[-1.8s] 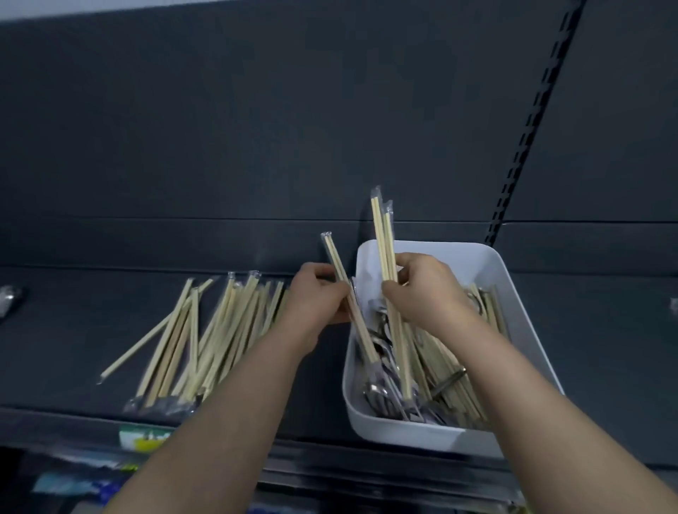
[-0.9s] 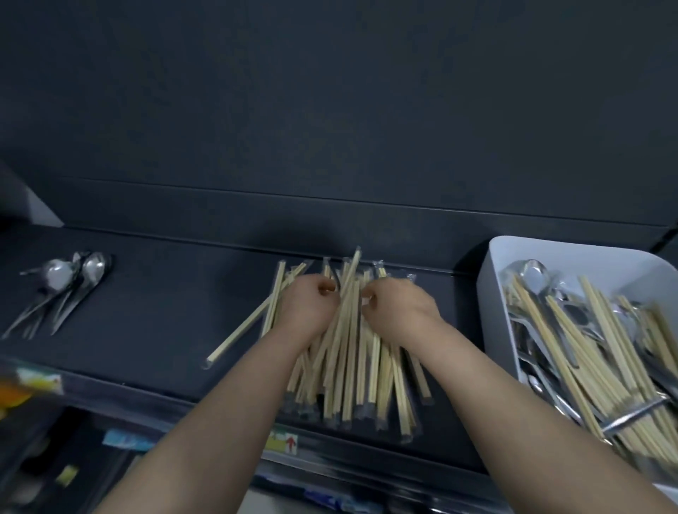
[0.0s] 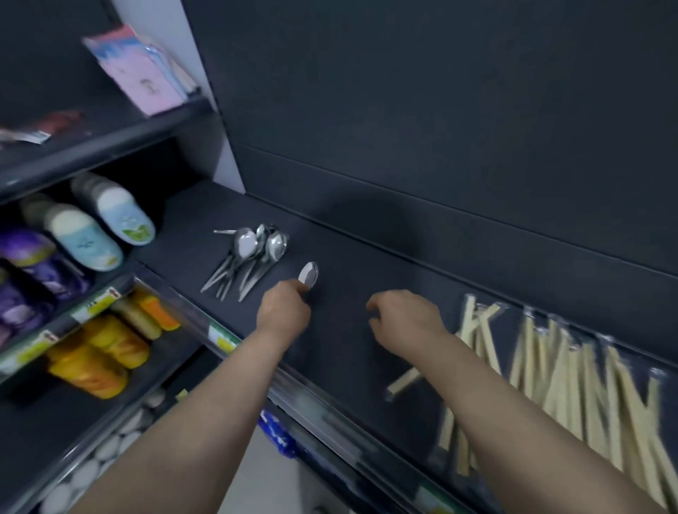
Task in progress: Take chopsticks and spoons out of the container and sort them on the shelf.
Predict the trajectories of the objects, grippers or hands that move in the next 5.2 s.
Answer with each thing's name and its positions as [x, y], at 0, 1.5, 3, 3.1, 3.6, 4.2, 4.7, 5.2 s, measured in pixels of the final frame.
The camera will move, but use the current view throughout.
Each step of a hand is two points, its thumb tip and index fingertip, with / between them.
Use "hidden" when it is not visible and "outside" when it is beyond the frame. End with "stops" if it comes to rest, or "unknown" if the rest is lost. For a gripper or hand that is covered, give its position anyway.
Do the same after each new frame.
metal spoon: [305, 282] hidden hidden hidden hidden [287, 264] stops
metal spoon: hidden outside outside outside outside outside [674, 395] [370, 306]
metal spoon: outside outside outside outside outside outside [549, 342] [310, 282]
left hand: [290, 307]/[306, 285] outside outside outside outside outside [536, 387]/[533, 354] [295, 301]/[299, 286]
right hand: [373, 310]/[367, 302] outside outside outside outside outside outside [375, 327]/[374, 328]

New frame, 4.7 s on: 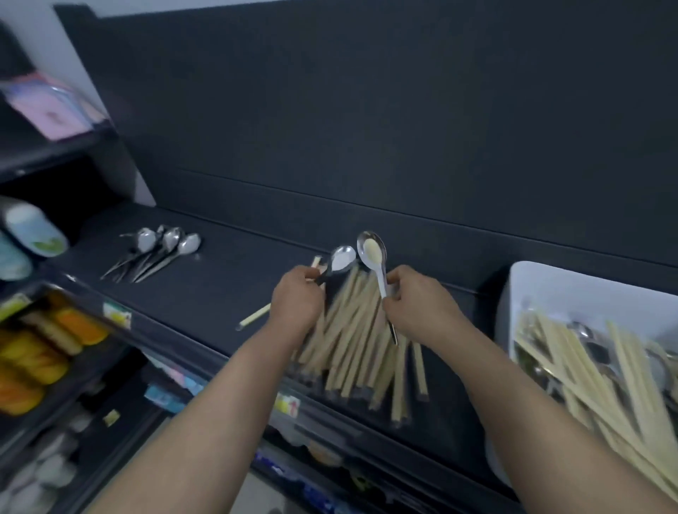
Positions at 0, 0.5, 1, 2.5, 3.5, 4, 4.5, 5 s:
metal spoon: [379, 276] [239, 272] [207, 260] stops
metal spoon: [334, 266] [181, 256] hidden hidden hidden hidden hidden hidden
bunch of wrapped chopsticks: hidden hidden hidden [595, 399] [567, 308] [395, 300] [338, 323] hidden
bunch of wrapped chopsticks: hidden hidden hidden outside [666, 362] [468, 310] [387, 333] hidden
left hand: [308, 287]/[317, 272] [171, 271]/[178, 262] [182, 258]/[192, 253] [552, 344]/[548, 345] [580, 301]/[554, 314] [401, 280]/[393, 291] [331, 281]/[336, 278] [474, 295]/[484, 294]
right hand: [390, 293]/[383, 278] [229, 280]/[231, 282] [229, 266]/[226, 262] outside outside [452, 283]/[452, 276] [387, 309]/[377, 301] [558, 351]/[536, 335]

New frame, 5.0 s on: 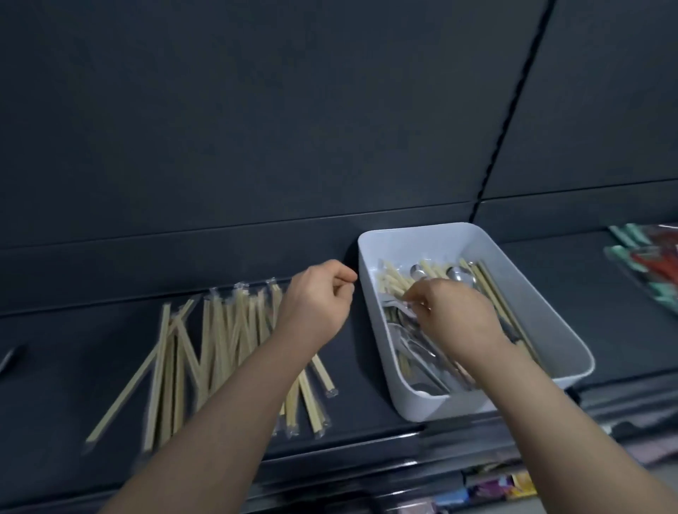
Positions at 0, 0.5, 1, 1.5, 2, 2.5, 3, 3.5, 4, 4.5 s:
metal spoon: hidden hidden hidden hidden hidden [429, 288] [402, 276] [430, 272] [433, 256] [199, 319]
metal spoon: hidden hidden hidden [480, 270] [490, 277] [465, 275] [468, 279] [471, 283] [482, 276] [275, 310]
left hand: [347, 280]/[354, 276] [400, 290]/[400, 281] [408, 334]/[406, 325] [433, 334]/[415, 321] [426, 313]/[399, 301] [407, 301]/[402, 291] [383, 283]/[377, 267] [418, 286]/[409, 291] [413, 277]/[410, 291] [185, 346]/[203, 363]
right hand: [420, 298]/[402, 291] [443, 314]/[431, 310] [434, 319]/[428, 309] [492, 297]/[490, 301] [504, 309]/[491, 309] [481, 309]/[470, 308] [427, 337]/[437, 336] [479, 314]/[472, 310] [482, 310]/[477, 306] [295, 331]/[299, 333]

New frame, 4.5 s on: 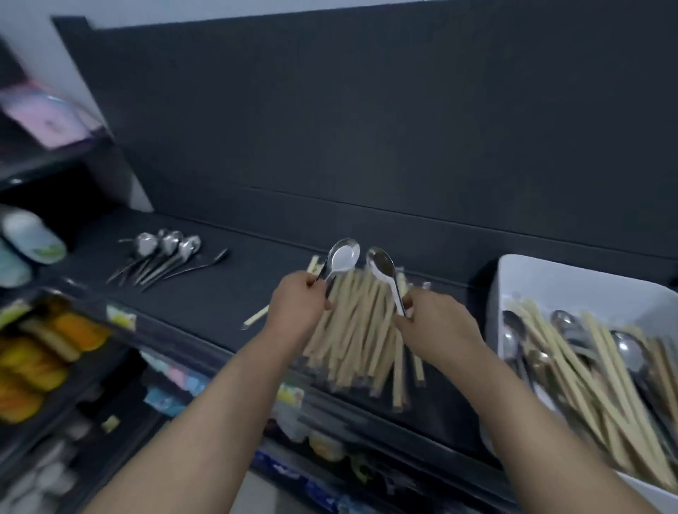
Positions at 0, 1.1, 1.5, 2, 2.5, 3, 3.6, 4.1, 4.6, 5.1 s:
metal spoon: [335, 265] [158, 247] [157, 247] [157, 247] hidden hidden hidden hidden hidden hidden
metal spoon: [391, 281] [183, 249] [174, 256] [174, 256] hidden hidden hidden hidden hidden hidden
wrapped wooden chopsticks: hidden hidden hidden hidden hidden [571, 336] [548, 294] [363, 323] hidden hidden
wrapped wooden chopsticks: hidden hidden hidden hidden hidden hidden [617, 358] [430, 327] hidden hidden
left hand: [317, 283]/[324, 301] [152, 261]/[155, 264] [154, 267]/[161, 259] [251, 284]/[261, 273] [499, 312]/[513, 307] [587, 367]/[553, 336] [553, 297]/[545, 280] [381, 306]/[373, 294] [463, 296]/[475, 293] [633, 379]/[589, 359]
right hand: [401, 309]/[404, 312] [192, 266]/[200, 270] [199, 264]/[208, 262] [287, 307]/[295, 298] [567, 361]/[564, 348] outside/[661, 371] [627, 372]/[615, 349] [440, 332]/[436, 332] [543, 332]/[534, 320] outside/[660, 401]

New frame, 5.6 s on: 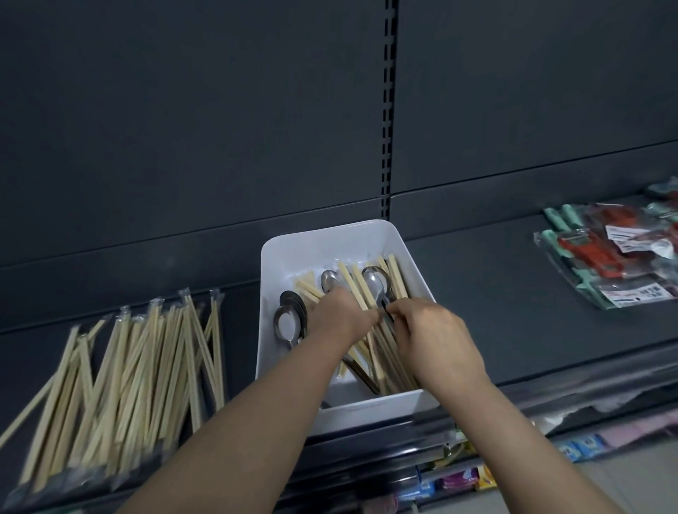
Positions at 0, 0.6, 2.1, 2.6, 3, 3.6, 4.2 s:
bunch of wrapped chopsticks: [371, 316] [307, 280] hidden hidden hidden hidden hidden
metal spoon: hidden hidden hidden [342, 302] [351, 319] [370, 304] [370, 308]
left hand: [384, 306]/[352, 316] [314, 273]/[307, 276] [206, 295]/[215, 284] [296, 300]/[317, 296] [293, 320]/[301, 317] [313, 340]/[313, 332] [322, 337]/[312, 321]
right hand: [404, 316]/[384, 306] [378, 330]/[373, 326] [261, 309]/[252, 298] [350, 347]/[354, 345] [370, 334]/[364, 318] [396, 329]/[392, 330] [391, 332]/[383, 327]

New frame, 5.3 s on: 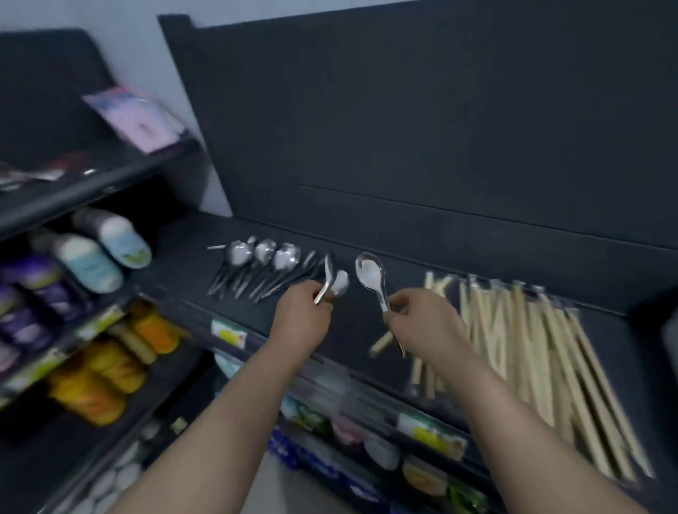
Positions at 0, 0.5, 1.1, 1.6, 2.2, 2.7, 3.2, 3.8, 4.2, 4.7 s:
bunch of metal spoons: [328, 286] [242, 263] [247, 256] [242, 264] hidden hidden hidden hidden hidden hidden
metal spoon: [379, 294] [293, 275] [272, 261] [272, 261] hidden hidden hidden hidden hidden hidden
left hand: [325, 304]/[332, 299] [240, 280]/[246, 277] [245, 256]/[248, 255] [344, 284]/[354, 282] outside outside outside outside outside outside
right hand: [393, 313]/[386, 309] [298, 285]/[297, 288] [277, 257]/[281, 259] [376, 319]/[378, 317] outside outside outside outside outside outside

